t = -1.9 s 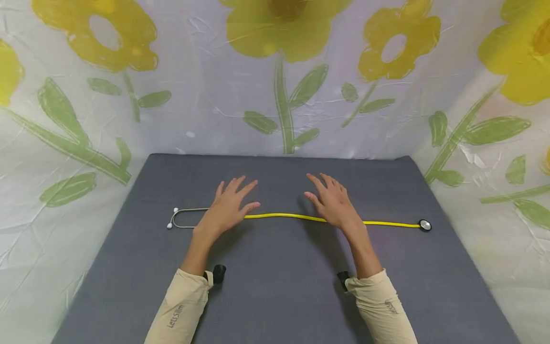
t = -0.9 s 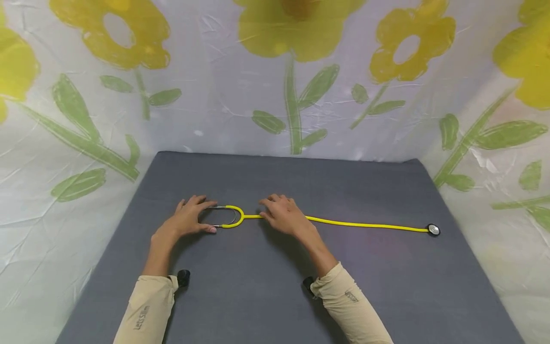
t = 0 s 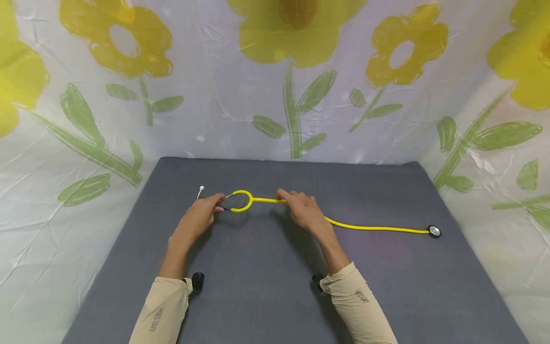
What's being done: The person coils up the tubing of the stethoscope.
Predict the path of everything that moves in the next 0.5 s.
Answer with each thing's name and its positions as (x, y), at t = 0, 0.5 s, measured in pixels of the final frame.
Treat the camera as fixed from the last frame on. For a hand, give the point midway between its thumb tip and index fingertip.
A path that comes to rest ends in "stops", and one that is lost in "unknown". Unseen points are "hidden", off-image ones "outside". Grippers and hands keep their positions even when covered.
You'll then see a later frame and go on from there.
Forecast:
yellow stethoscope: (279, 202) (322, 153)
left hand: (220, 204) (254, 173)
right hand: (275, 202) (318, 158)

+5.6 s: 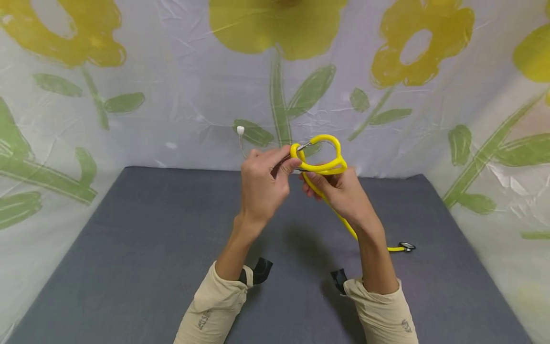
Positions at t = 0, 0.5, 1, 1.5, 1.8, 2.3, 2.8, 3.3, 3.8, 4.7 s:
yellow stethoscope: (311, 166) (290, 155) (286, 154) (312, 171) (330, 180) (328, 188) (328, 190) (335, 200) (339, 203) (336, 192)
left hand: (295, 157) (277, 149) (272, 150) (299, 162) (316, 172) (314, 181) (316, 185) (321, 194) (325, 200) (320, 184)
right hand: (298, 177) (279, 196) (283, 191) (320, 183) (336, 178) (331, 179) (333, 180) (341, 181) (341, 184) (327, 179)

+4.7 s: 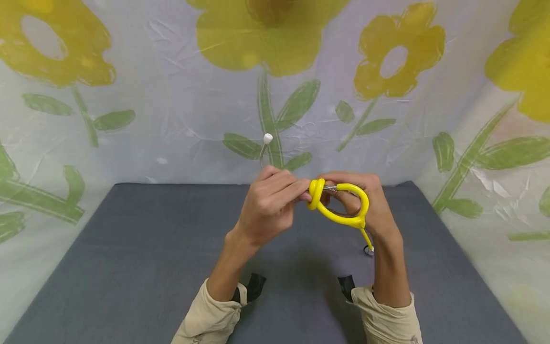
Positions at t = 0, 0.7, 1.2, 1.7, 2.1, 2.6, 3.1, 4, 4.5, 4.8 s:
yellow stethoscope: (323, 199) (295, 172) (286, 166) (290, 170) (301, 180) (311, 193) (316, 206) (315, 196) (306, 183) (298, 176)
left hand: (307, 191) (279, 166) (271, 163) (276, 170) (288, 177) (297, 189) (301, 200) (298, 188) (287, 175) (280, 171)
right hand: (314, 186) (288, 198) (287, 216) (297, 209) (309, 193) (320, 184) (320, 191) (309, 187) (301, 188) (290, 190)

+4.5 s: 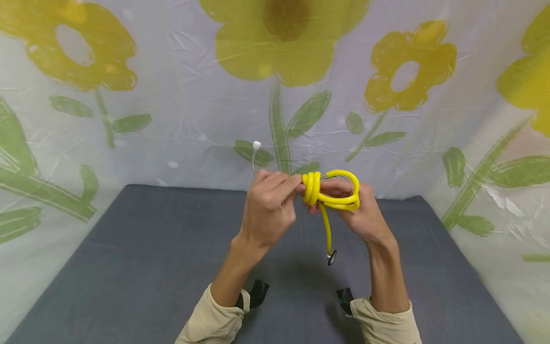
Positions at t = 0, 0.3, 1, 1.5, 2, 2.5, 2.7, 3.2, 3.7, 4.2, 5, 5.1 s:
yellow stethoscope: (315, 190) (308, 183) (286, 168) (279, 167) (301, 185) (310, 193) (310, 194) (320, 217) (323, 214) (307, 183) (302, 172) (294, 168)
left hand: (297, 181) (289, 177) (268, 169) (263, 167) (285, 184) (293, 193) (293, 196) (300, 210) (304, 208) (288, 182) (277, 176) (274, 176)
right hand: (310, 195) (299, 197) (280, 197) (296, 206) (308, 194) (319, 189) (320, 188) (332, 191) (332, 186) (315, 189) (306, 201) (310, 201)

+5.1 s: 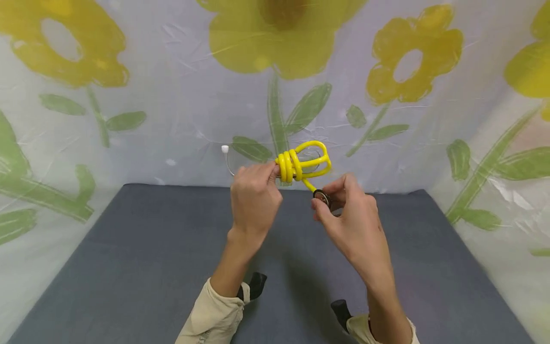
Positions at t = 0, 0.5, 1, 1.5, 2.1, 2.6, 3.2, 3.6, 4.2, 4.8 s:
yellow stethoscope: (294, 165) (317, 178) (321, 180) (326, 184) (322, 186) (303, 177) (319, 188) (313, 187) (317, 199) (298, 180)
left hand: (273, 173) (294, 177) (298, 178) (308, 181) (301, 181) (278, 174) (293, 183) (289, 182) (296, 191) (278, 177)
right hand: (311, 199) (333, 178) (347, 177) (344, 181) (338, 179) (326, 171) (326, 180) (336, 176) (328, 193) (307, 190)

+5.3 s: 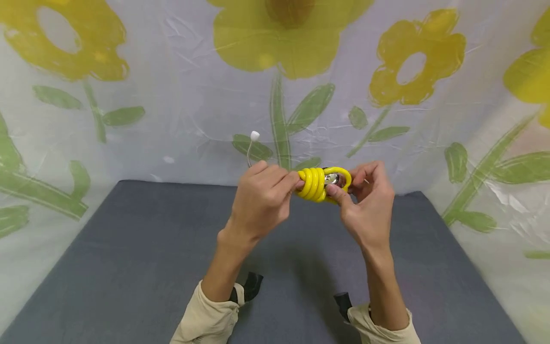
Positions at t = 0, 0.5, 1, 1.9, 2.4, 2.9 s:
yellow stethoscope: (315, 183) (314, 185) (327, 188) (308, 182) stops
right hand: (331, 185) (333, 173) (341, 172) (325, 177) stops

